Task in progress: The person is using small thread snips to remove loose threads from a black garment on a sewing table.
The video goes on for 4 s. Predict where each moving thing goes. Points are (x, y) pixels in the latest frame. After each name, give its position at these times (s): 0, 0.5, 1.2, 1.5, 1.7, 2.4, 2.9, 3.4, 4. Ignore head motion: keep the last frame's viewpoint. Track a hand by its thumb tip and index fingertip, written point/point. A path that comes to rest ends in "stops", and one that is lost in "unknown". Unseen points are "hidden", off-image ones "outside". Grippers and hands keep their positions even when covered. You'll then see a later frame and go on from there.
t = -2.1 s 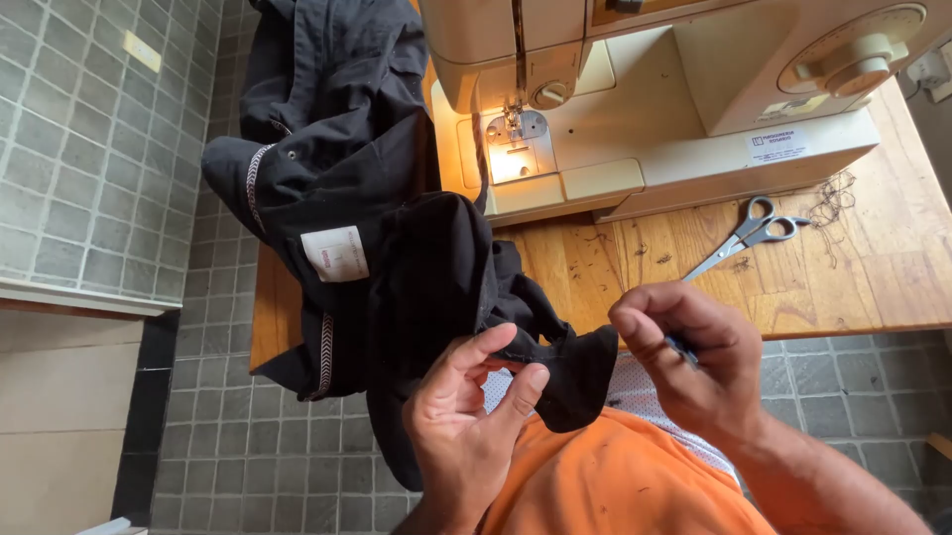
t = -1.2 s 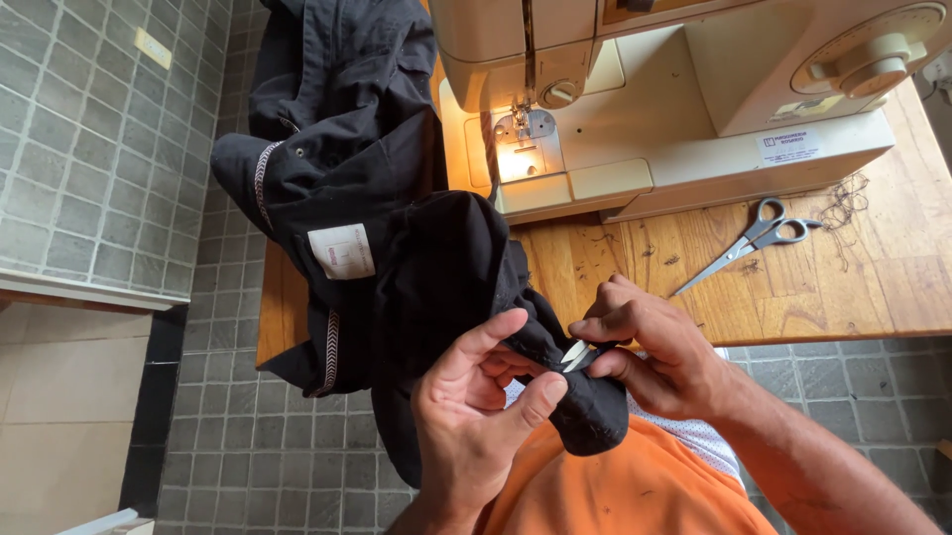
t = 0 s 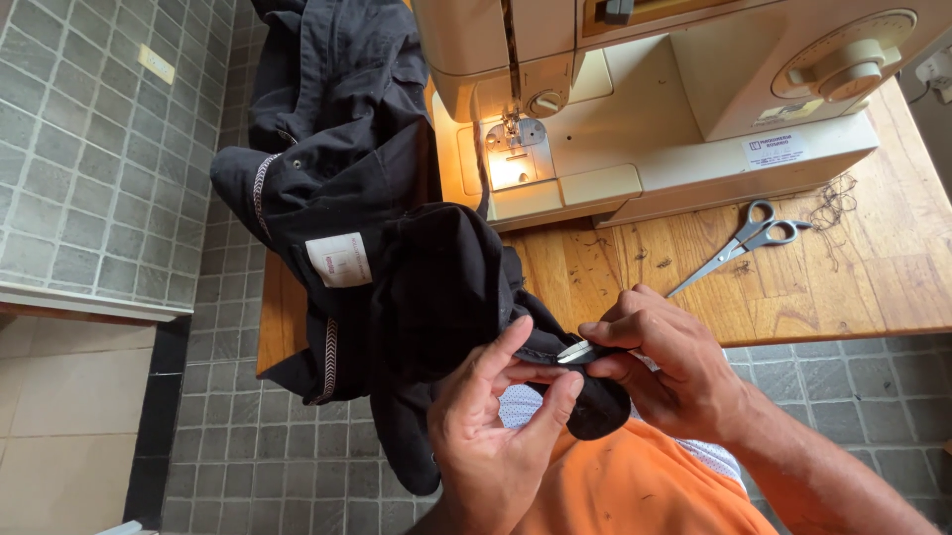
small thread snips: (589, 351) (583, 346) (584, 343) (584, 340) (591, 343) (596, 354) (595, 356) (620, 330) (620, 350)
left hand: (572, 376)/(528, 324) (570, 365)/(522, 324) (556, 376)/(539, 322) (538, 353)/(494, 303) (538, 354)/(498, 311) (556, 375)/(502, 351) (560, 375)/(506, 355) (561, 375)/(507, 353) (516, 388)/(487, 364)
right hand: (600, 365)/(590, 336) (594, 355)/(586, 331) (589, 354)/(586, 332) (594, 352)/(595, 330) (596, 359)/(600, 334) (605, 363)/(611, 349) (606, 369)/(604, 341) (625, 353)/(617, 319) (587, 356)/(584, 347)

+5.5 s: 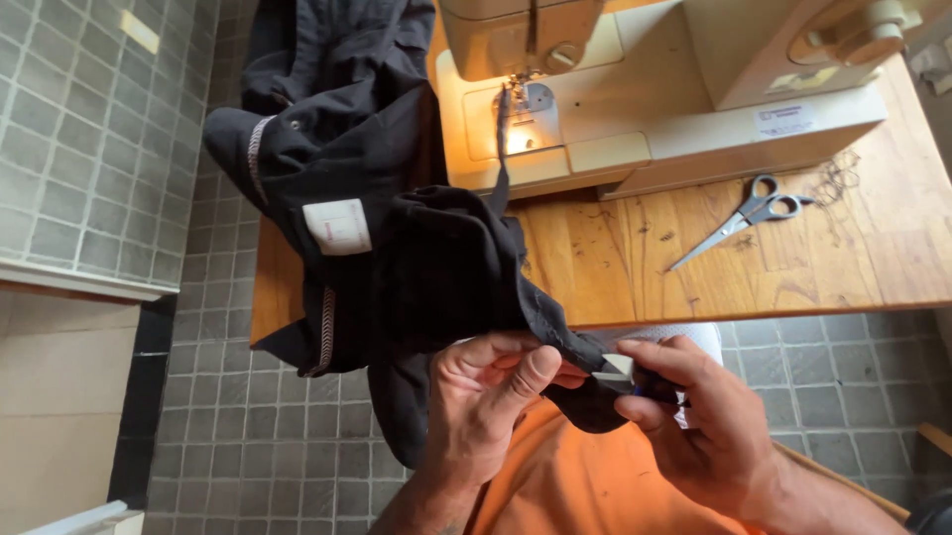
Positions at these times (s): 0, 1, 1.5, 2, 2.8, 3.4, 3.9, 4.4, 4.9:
black garment with white label: (385, 208) (405, 213) (402, 210) (404, 207) (391, 201) (395, 223) (400, 222) stops
small thread snips: (632, 377) (626, 359) (629, 355) (648, 336) (628, 331) (667, 365) (678, 356) (648, 367) (644, 360)
left hand: (554, 355)/(569, 353) (592, 368)/(599, 366) (595, 361)/(596, 363) (596, 357)/(593, 359) (559, 325)/(555, 326) (566, 353)/(582, 344) (565, 352)/(574, 346) (560, 353)/(577, 346) (576, 357)/(591, 348)
right hand: (629, 400)/(630, 344) (634, 381)/(630, 344) (634, 379)/(638, 345) (652, 356)/(645, 331) (599, 324)/(596, 325) (622, 352)/(614, 348) (693, 396)/(677, 336) (656, 387)/(652, 357) (651, 377)/(652, 355)

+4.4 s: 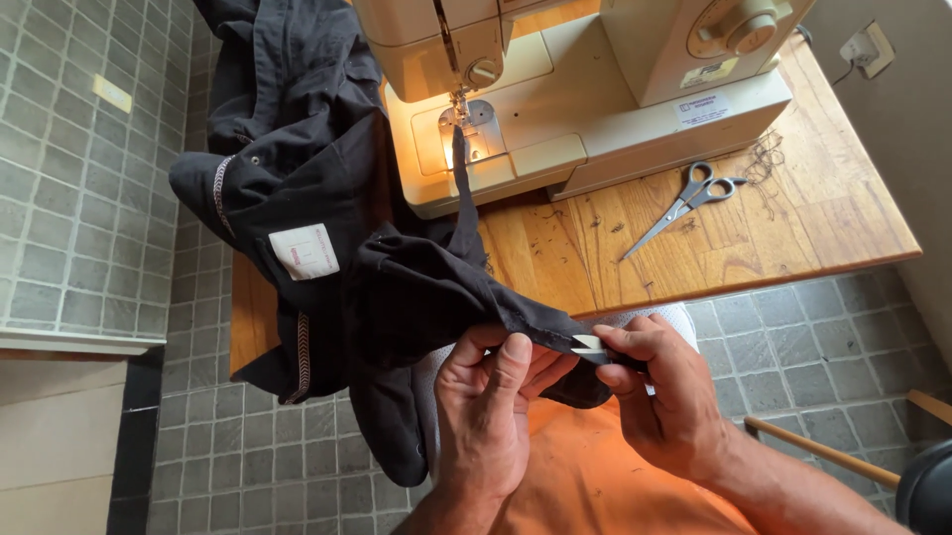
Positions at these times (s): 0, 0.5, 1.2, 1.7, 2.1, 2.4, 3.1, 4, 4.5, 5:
small thread snips: (602, 349) (598, 343) (597, 337) (599, 337) (595, 336) (593, 335) (613, 326) (592, 352) (594, 321) (582, 346)
left hand: (514, 343)/(532, 335) (530, 346)/(547, 336) (540, 344)/(556, 335) (542, 342)/(557, 331) (550, 348)/(562, 338) (557, 349)/(564, 339) (559, 351)/(558, 347) (461, 326)/(472, 323) (477, 331)/(484, 327) (501, 344)/(500, 342)
right hand: (611, 367)/(606, 339) (607, 358)/(605, 337) (606, 351)/(605, 332) (606, 352)/(607, 333) (604, 344)/(600, 333) (603, 352)/(603, 333) (581, 334)/(583, 321) (571, 346)/(571, 349) (610, 339)/(585, 311) (587, 366)/(592, 332)

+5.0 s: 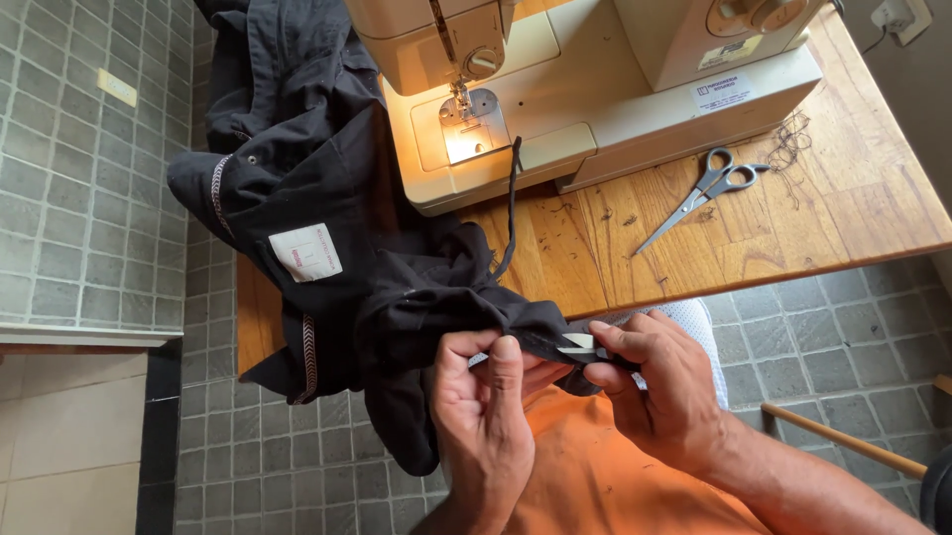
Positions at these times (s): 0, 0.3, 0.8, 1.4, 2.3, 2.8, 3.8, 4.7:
small thread snips: (592, 348) (588, 349) (600, 344) (597, 342) (610, 261) (637, 254) (650, 313) (645, 280)
left hand: (507, 348)/(507, 345) (515, 351)/(516, 345) (523, 352)/(523, 346) (535, 354)/(535, 349) (579, 420)/(584, 393) (443, 373)/(465, 373) (312, 303)/(308, 249) (400, 327)/(382, 276)
right hand: (597, 369)/(602, 334) (595, 368)/(599, 337) (605, 358)/(611, 339) (602, 358)/(605, 334) (573, 273)/(550, 283) (605, 267)/(568, 281) (579, 311)/(583, 326) (654, 239)/(624, 222)

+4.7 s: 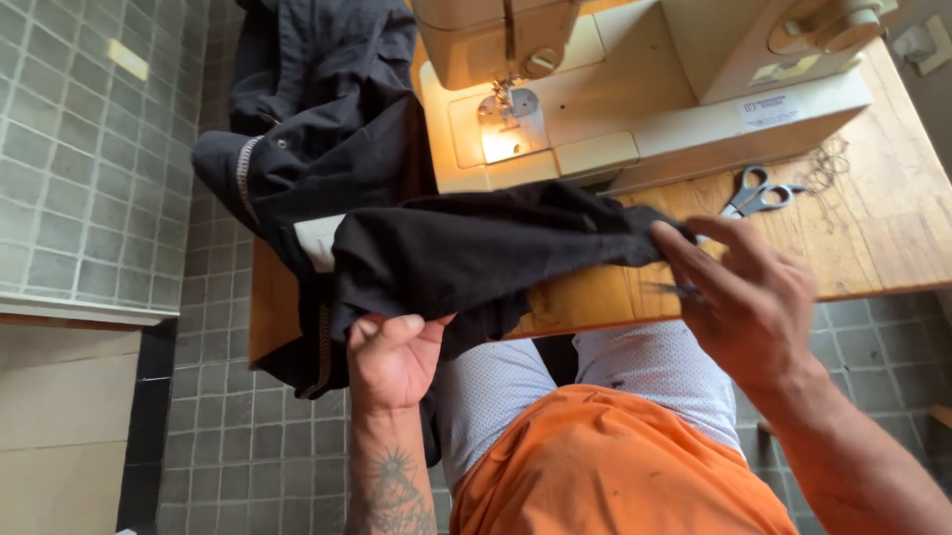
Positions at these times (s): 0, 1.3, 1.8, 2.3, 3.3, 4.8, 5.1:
small thread snips: (677, 290) (633, 347) (647, 348) (614, 387) (631, 332) (600, 325) (600, 347)
left hand: (420, 319)/(405, 267) (542, 326)/(546, 319) (546, 338)/(547, 325) (530, 330)/(532, 311) (544, 339)/(548, 321) (524, 352)/(569, 354) (541, 345)/(505, 406)
right hand: (687, 249)/(661, 230) (628, 305)/(585, 294) (592, 317)/(595, 302) (577, 324)/(599, 314) (638, 353)/(637, 307) (574, 295)/(579, 309) (548, 328)/(544, 339)

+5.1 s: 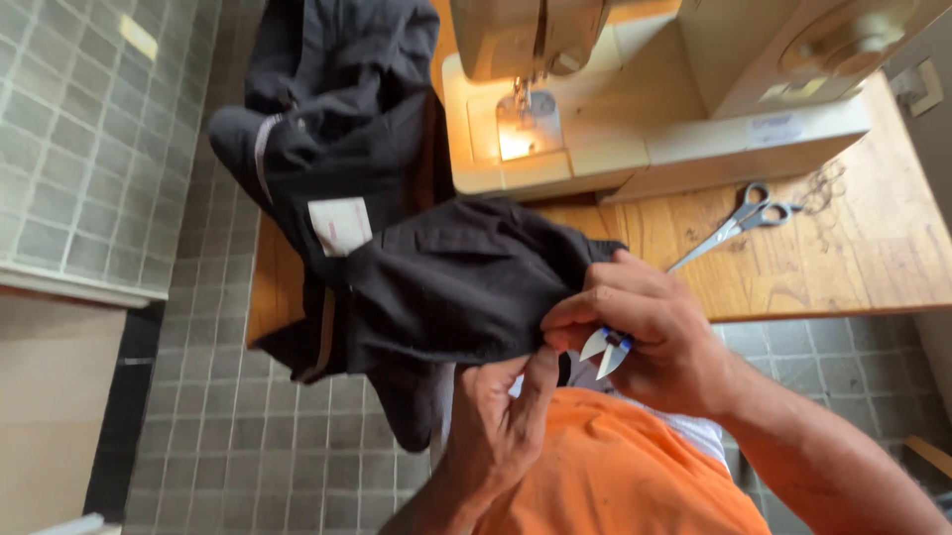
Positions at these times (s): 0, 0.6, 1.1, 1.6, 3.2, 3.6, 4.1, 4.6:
small thread snips: (610, 348) (607, 326) (631, 301) (645, 320) (619, 355) (637, 329) (654, 303) (570, 359)
left hand: (549, 346)/(510, 403) (553, 344)/(543, 388) (573, 356)/(577, 337) (555, 359)/(559, 360) (532, 369)/(524, 375) (542, 362)/(537, 351) (540, 354)/(533, 343) (533, 361)/(529, 346)
right hand: (560, 327)/(555, 338) (565, 318)/(572, 332) (577, 305)/(581, 314) (574, 349)/(569, 312) (550, 344)/(552, 346) (562, 323)/(562, 330) (601, 289)/(599, 300) (591, 380)/(579, 331)

